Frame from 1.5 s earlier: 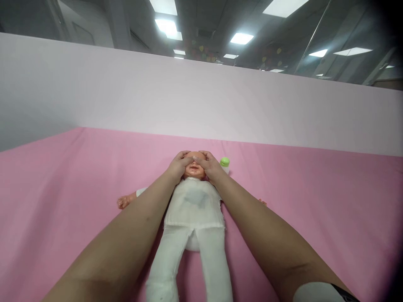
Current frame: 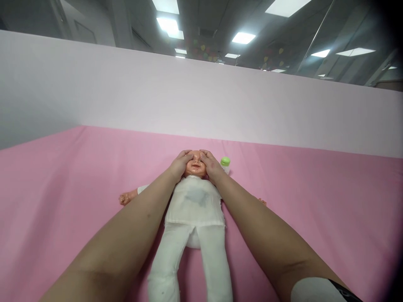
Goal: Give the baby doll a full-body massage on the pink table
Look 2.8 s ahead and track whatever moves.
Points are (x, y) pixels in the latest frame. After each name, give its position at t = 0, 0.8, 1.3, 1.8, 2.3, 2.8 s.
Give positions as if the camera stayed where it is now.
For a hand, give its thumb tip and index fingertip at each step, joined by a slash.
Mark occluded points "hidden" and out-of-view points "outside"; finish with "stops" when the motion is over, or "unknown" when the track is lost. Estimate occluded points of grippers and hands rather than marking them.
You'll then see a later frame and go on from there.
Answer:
baby doll in white outfit: (195, 208) (195, 208) (195, 208) (194, 208) (190, 198) (190, 197)
left hand: (194, 155)/(193, 153) (195, 158)/(191, 151) (190, 154)/(191, 150) (192, 163)/(190, 150) (191, 155)/(186, 147) (193, 159)/(183, 148)
right hand: (200, 153)/(199, 151) (195, 158)/(198, 150) (201, 154)/(200, 149) (201, 160)/(200, 149) (199, 154)/(201, 151) (193, 159)/(205, 149)

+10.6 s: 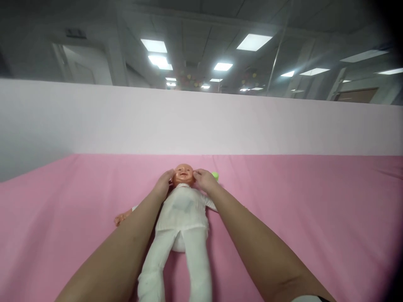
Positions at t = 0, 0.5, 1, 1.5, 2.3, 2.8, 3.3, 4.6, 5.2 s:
left hand: (174, 170)/(176, 173) (190, 164)/(190, 168) (209, 170)/(210, 174) (188, 159)/(196, 165) (168, 155)/(187, 155) (153, 157)/(171, 156) (161, 156)/(180, 158) (158, 160)/(177, 160) (155, 158)/(170, 160)
right hand: (193, 172)/(191, 175) (211, 167)/(207, 168) unknown

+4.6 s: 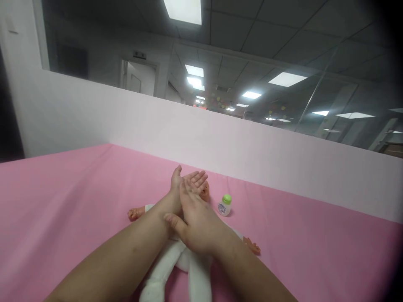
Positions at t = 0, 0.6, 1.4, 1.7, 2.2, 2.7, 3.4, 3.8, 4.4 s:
baby doll in white outfit: (189, 235) (189, 235) (193, 231) (192, 231) (195, 248) (198, 250) (192, 247) (192, 247) (195, 246)
left hand: (182, 166)/(198, 171) (181, 164)/(193, 168) (189, 210)/(191, 204) (190, 212)/(192, 206) (195, 235)/(197, 229) (202, 262)/(215, 235) (190, 213)/(196, 211) (190, 215)/(196, 211) unknown
right hand: (169, 214)/(179, 181) (179, 210)/(180, 198) (184, 288)/(175, 244) (203, 225)/(201, 207) (218, 230)/(207, 221) (216, 230)/(207, 223) outside/(154, 301) (197, 257)/(190, 223) (213, 220)/(210, 215)

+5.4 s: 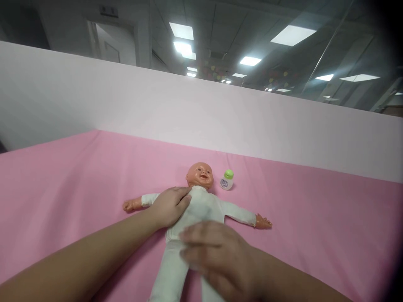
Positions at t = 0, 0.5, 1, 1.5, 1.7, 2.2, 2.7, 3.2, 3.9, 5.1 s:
left hand: (192, 195)/(197, 193) (192, 196)/(197, 192) (194, 202)/(199, 195) (210, 259)/(226, 225) (200, 217)/(205, 192) (188, 192)/(191, 194) (189, 194)/(192, 194) (186, 196)/(188, 194) (157, 195)/(152, 186) (153, 180)/(150, 174)
right hand: (200, 268)/(183, 252) (198, 255)/(186, 219) (217, 198)/(210, 199) (213, 206)/(209, 201) (215, 200)/(215, 198) (203, 241)/(193, 219) (197, 232)/(188, 205) (208, 200)/(205, 194) (239, 201)/(239, 199) (255, 199)/(250, 192)

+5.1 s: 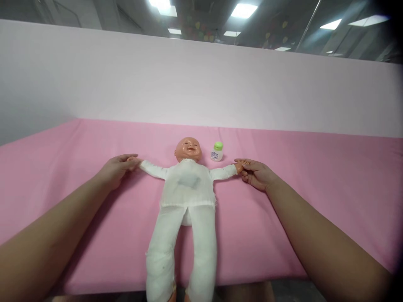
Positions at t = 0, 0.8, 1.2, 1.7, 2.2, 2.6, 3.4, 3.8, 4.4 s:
right hand: (241, 167)/(237, 161) (238, 167)/(238, 162) (235, 165)/(241, 169) (239, 168)/(236, 165) (235, 167)/(240, 171) (237, 165)/(236, 166) (237, 165)/(238, 173) stops

